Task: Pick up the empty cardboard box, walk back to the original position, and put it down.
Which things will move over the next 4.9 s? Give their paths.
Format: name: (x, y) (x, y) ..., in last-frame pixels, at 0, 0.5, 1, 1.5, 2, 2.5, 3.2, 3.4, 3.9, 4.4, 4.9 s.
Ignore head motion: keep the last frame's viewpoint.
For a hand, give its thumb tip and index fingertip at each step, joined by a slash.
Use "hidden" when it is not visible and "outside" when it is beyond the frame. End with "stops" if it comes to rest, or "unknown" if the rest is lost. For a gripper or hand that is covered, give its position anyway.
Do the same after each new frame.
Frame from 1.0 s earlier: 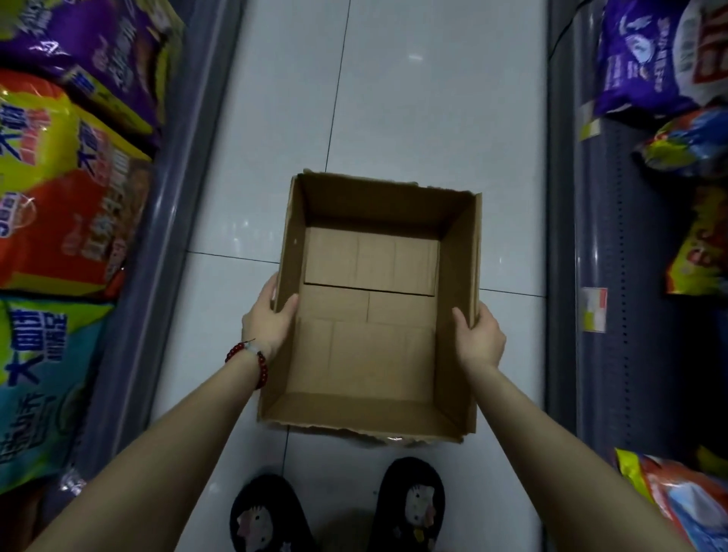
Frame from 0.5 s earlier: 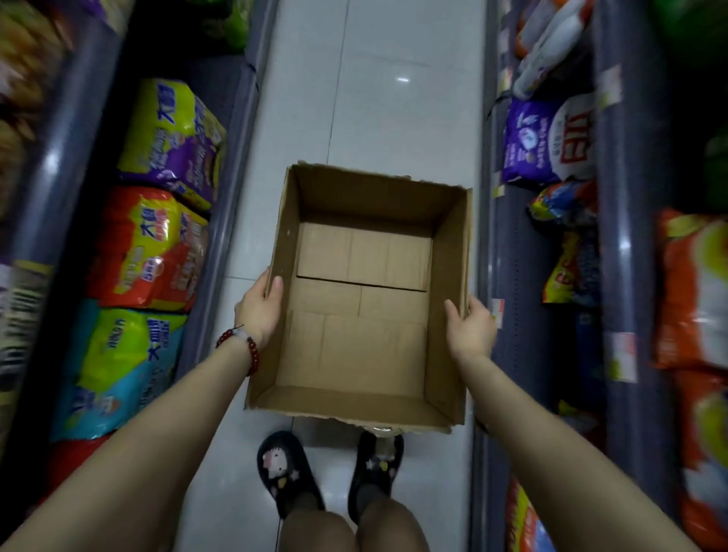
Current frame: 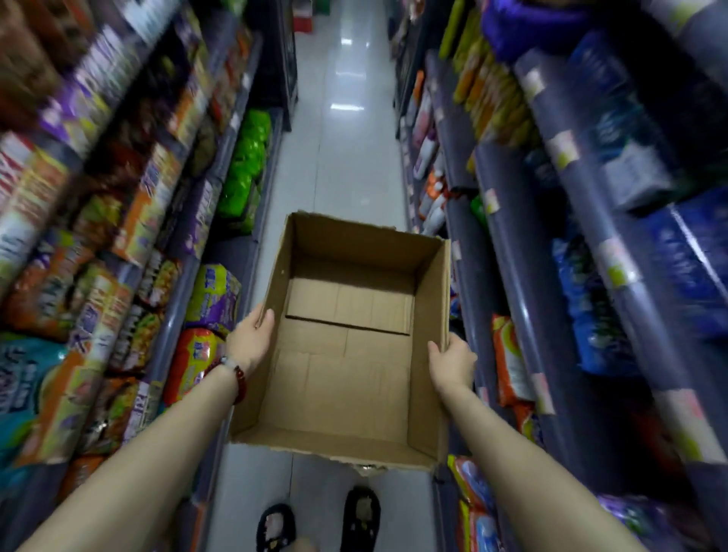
empty open cardboard box: (346, 344) (382, 337) (411, 434) outside outside outside hidden hidden hidden hidden hidden
left hand: (272, 309)/(262, 306) (308, 272)/(302, 265) (370, 327)/(368, 316) (464, 471)/(470, 452) outside outside unknown
right hand: (432, 341)/(436, 339) (481, 365)/(498, 363) (509, 549)/(526, 543) outside outside outside unknown

